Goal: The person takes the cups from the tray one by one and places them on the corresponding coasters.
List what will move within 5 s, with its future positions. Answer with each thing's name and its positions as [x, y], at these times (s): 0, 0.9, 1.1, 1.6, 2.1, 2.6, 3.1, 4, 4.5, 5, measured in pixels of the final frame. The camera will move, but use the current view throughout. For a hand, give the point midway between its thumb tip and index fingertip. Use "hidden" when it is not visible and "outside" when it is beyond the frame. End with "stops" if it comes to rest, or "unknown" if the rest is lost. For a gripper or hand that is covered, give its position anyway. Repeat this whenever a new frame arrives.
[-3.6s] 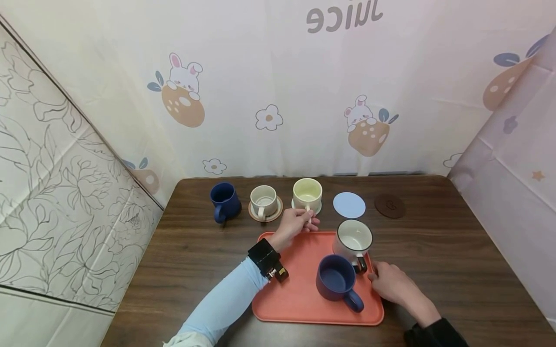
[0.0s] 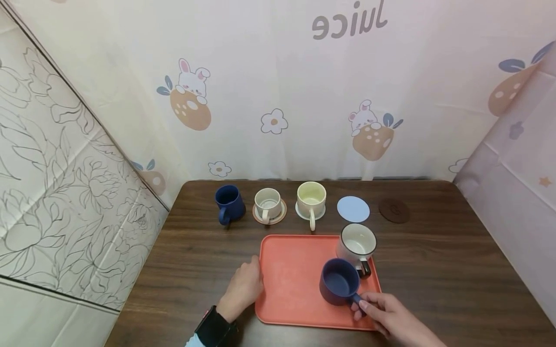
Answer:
large dark blue mug: [340, 281] [340, 282] [339, 281] [337, 277] [333, 265] [339, 238] [357, 217] [375, 197] [371, 195] [364, 194]
right hand: [366, 309] [366, 309] [364, 309] [362, 306] [357, 293] [365, 268] [381, 244] [396, 214] [389, 210] [383, 208]

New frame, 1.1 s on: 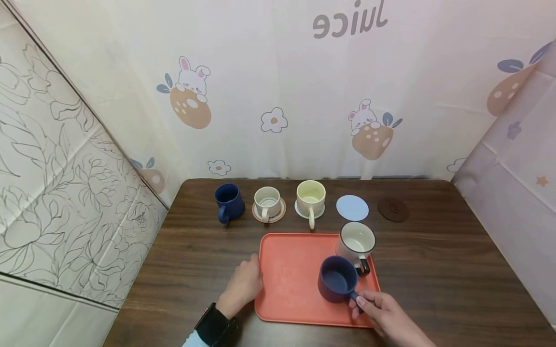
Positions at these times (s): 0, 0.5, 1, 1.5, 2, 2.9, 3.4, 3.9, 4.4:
large dark blue mug: [338, 280] [336, 276] [332, 263] [339, 237] [356, 216] [375, 196] [370, 194] [364, 193] [359, 197]
right hand: [363, 307] [361, 304] [357, 291] [364, 266] [380, 242] [395, 213] [389, 208] [382, 207] [376, 210]

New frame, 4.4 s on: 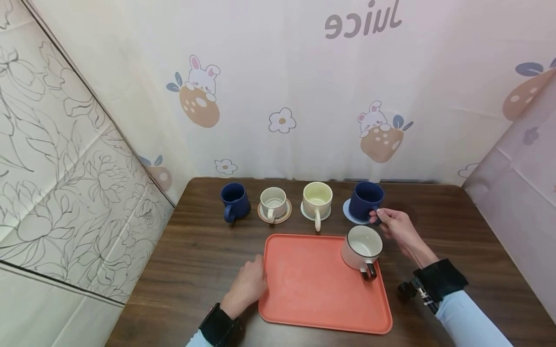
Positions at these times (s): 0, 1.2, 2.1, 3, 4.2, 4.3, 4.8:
right hand: [384, 214] [380, 213] [381, 213] [394, 271] [379, 275] stops

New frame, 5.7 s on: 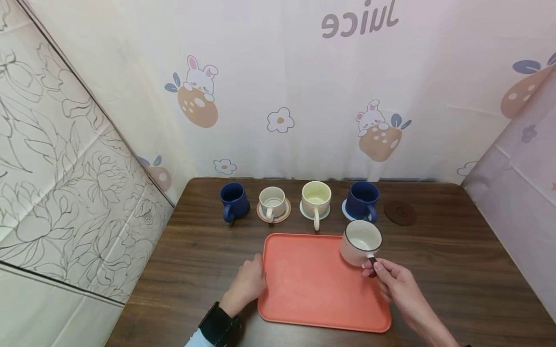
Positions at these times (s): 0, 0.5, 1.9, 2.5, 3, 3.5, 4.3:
white mug with black rim and handle: [361, 243] [377, 234] [409, 209] [409, 204] stops
right hand: [379, 266] [396, 258] [428, 228] [426, 218] stops

